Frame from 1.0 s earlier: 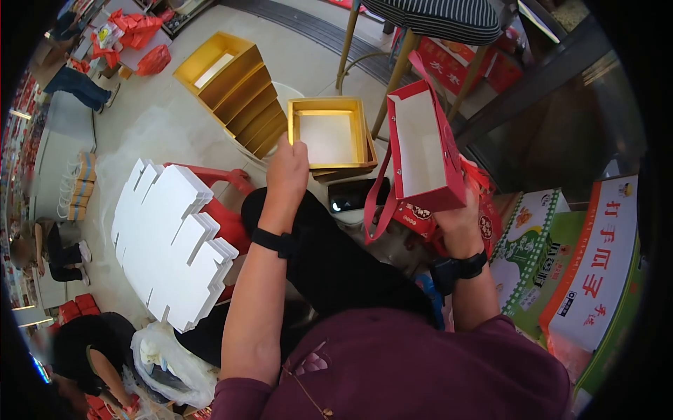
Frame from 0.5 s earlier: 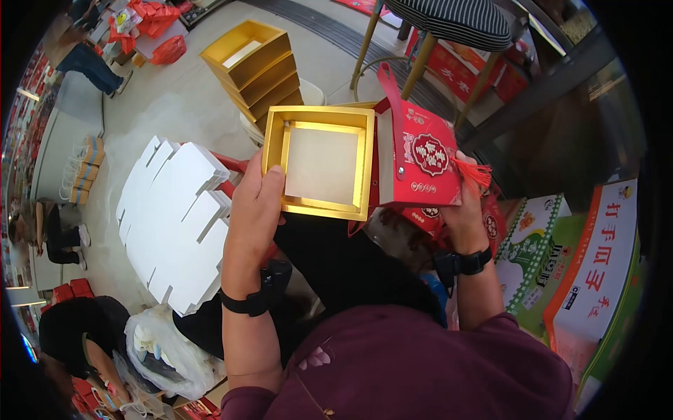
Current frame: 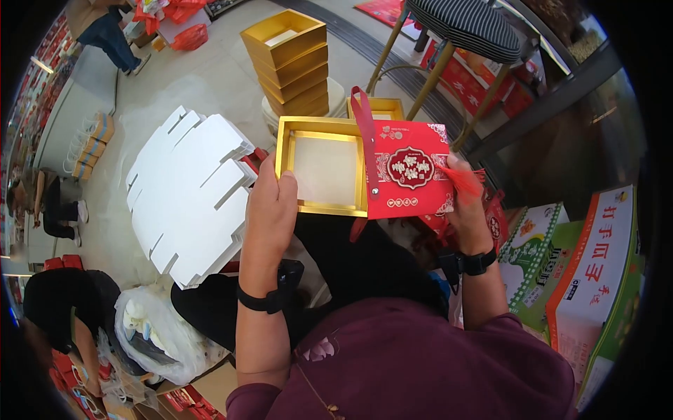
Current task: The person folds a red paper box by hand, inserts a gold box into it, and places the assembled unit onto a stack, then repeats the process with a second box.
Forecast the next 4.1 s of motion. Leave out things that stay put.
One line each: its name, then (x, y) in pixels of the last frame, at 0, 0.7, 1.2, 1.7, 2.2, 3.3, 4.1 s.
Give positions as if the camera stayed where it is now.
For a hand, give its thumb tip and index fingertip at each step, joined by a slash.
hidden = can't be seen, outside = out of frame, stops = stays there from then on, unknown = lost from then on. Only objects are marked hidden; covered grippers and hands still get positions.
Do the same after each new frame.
red paper gift box with ribbon handle: (408, 168) (376, 192) (447, 175) (440, 194) (436, 196) (435, 205) (435, 205)
red paper gift box with ribbon handle: (494, 225) (494, 225) (494, 225) (494, 225) (494, 225) (477, 232) hidden
left hand: (284, 174)/(285, 157) (372, 202)/(348, 165) (346, 200)/(331, 177) (347, 214)/(337, 191) (356, 224)/(347, 203) (351, 224)/(339, 205) (287, 245)/(276, 219)
right hand: (454, 156)/(429, 144) (433, 187)/(411, 171) (477, 184)/(467, 181) (466, 198)/(460, 198) (445, 200)/(459, 191) (481, 216)/(490, 201) (402, 172)/(402, 158)

